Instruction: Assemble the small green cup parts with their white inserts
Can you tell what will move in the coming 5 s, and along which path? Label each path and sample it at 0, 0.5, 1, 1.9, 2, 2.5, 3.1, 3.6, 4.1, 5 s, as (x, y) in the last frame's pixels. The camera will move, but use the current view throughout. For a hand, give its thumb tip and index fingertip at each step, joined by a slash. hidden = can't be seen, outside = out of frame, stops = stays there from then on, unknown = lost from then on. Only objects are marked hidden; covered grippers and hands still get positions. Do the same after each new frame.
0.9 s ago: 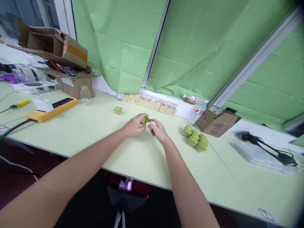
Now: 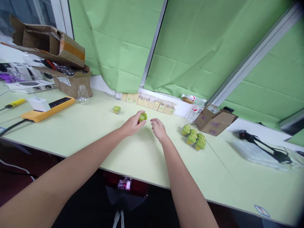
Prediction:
small white insert: hidden (153, 126) (150, 127) (147, 128) (147, 128) stops
left hand: (145, 121)/(146, 114) (145, 120)/(144, 113) (143, 118)/(142, 112) (146, 125)/(149, 116) (147, 127)/(150, 117) (141, 122)/(145, 124) (143, 121)/(148, 120) (145, 126)/(149, 116) (144, 128)/(147, 124) (145, 123)/(144, 115)
right hand: (153, 123)/(150, 121) (152, 128)/(149, 123) (151, 131)/(148, 123) (146, 121)/(145, 122) (146, 122)/(145, 123) (146, 122)/(146, 123) (146, 123)/(146, 123) (148, 123)/(149, 124) (145, 125)/(146, 127) (146, 120)/(146, 118)

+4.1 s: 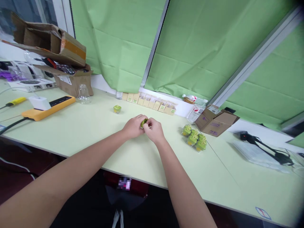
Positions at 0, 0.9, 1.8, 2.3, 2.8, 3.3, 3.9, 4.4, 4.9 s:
left hand: (145, 128)/(148, 124) (146, 123)/(145, 115) (143, 127)/(149, 117) (144, 128)/(148, 118) (144, 122)/(146, 123) (143, 121)/(144, 122) (142, 120)/(143, 122) (142, 121)/(144, 123) (145, 128)/(151, 114)
right hand: (146, 125)/(147, 127) (147, 120)/(146, 118) (147, 123)/(143, 124) (147, 123)/(143, 124) (149, 122)/(146, 121) (145, 120)/(148, 115) (144, 120)/(148, 118) stops

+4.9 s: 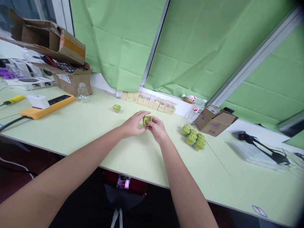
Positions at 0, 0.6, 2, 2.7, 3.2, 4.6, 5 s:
green cup top: (147, 120) (140, 118) (139, 118) (139, 119) stops
small white insert: (145, 127) (145, 127) (150, 119) (153, 120) (150, 119) (143, 120) (142, 120)
left hand: (145, 127)/(151, 114) (146, 122)/(145, 116) (143, 122)/(142, 117) (144, 122)/(142, 118) stops
right hand: (146, 121)/(147, 119) (151, 120)/(151, 118) (149, 121)/(149, 116) (153, 118)/(152, 116) (150, 116)/(149, 117) (142, 121)/(144, 118) (141, 121)/(143, 118)

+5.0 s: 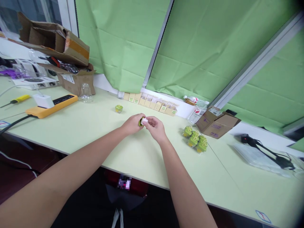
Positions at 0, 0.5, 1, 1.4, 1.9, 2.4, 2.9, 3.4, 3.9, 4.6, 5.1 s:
green cup top: (141, 122) (141, 121) (141, 122) (141, 121) (141, 121) (141, 122) (141, 122) (141, 122) (144, 120) (144, 121) (147, 119)
left hand: (144, 125)/(146, 121) (145, 126)/(146, 119) (145, 126)/(146, 120) (145, 126)/(146, 119) (145, 126)/(147, 119) (146, 127)/(147, 121) (145, 126)/(147, 120) (147, 126)/(149, 120) (149, 124)/(150, 116) (150, 126)/(151, 118) (152, 126)/(152, 114)
right hand: (143, 122)/(145, 119) (143, 123)/(144, 119) (142, 123)/(142, 119) (142, 123)/(142, 119) (143, 123)/(143, 119) (143, 124)/(142, 121) (143, 123)/(143, 119) (143, 122)/(148, 120) (147, 120)/(147, 119) (148, 119)/(146, 121) (149, 116)/(144, 117)

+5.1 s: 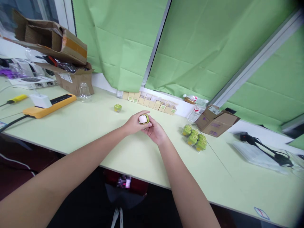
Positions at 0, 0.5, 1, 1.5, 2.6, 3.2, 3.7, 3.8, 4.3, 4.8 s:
green cup top: (146, 118) (149, 117) (156, 117) (155, 118) (154, 118) (154, 116) (156, 117) (154, 118) (151, 120) (147, 123)
small white insert: (143, 119) (144, 118) (152, 117) hidden (150, 117) (151, 118) (152, 118) (151, 119) (148, 122) hidden
left hand: (151, 125)/(151, 113) (151, 119)/(150, 113) (150, 116)/(151, 116) (149, 117)/(151, 119) (145, 115)/(146, 116) (149, 119)/(147, 117) (143, 125)/(143, 117) (143, 127)/(144, 121) (147, 131)/(148, 122) (147, 131)/(148, 124)
right hand: (148, 116)/(143, 117) (152, 116)/(152, 118) (160, 116)/(159, 118) (159, 117)/(157, 117) (158, 115)/(157, 118) (157, 115)/(157, 117) (159, 115)/(158, 117) (158, 115)/(158, 118) (155, 117)/(153, 118) (151, 120)/(149, 121)

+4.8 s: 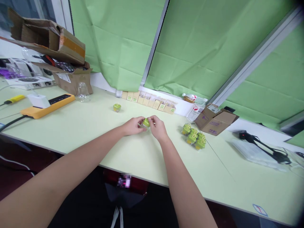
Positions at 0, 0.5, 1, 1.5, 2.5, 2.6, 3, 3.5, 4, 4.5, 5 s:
green cup top: (146, 122) (145, 125) (144, 125) (131, 111) (123, 107) stops
clear plastic cup base: (144, 126) (144, 129) (143, 129) (130, 115) (122, 109) stops
green cup top with white insert: (199, 143) (199, 143) (199, 143) (199, 143) (200, 142) (199, 144) (161, 139) (146, 121) (156, 126) (153, 124) (152, 127)
clear plastic cup base: (198, 147) (198, 147) (198, 147) (198, 147) (198, 146) (196, 147) (157, 138) (143, 122) (144, 120) hidden hidden
left hand: (146, 130)/(147, 123) (146, 133)/(146, 127) (146, 128)/(147, 127) (132, 113)/(133, 111) (125, 106)/(127, 101) (130, 107)/(133, 101) (163, 146)/(167, 133) (150, 131)/(149, 121) (147, 123)/(150, 115) (148, 127)/(157, 124) (148, 128)/(159, 123)
right hand: (150, 119)/(148, 120) (148, 122)/(145, 123) (145, 123)/(145, 124) (150, 121)/(150, 120) (197, 145)/(199, 140) (196, 146)/(199, 143) (167, 137)/(168, 137) (150, 119)/(152, 121) (154, 121)/(156, 121) (149, 125)/(150, 124) (150, 126)/(149, 123)

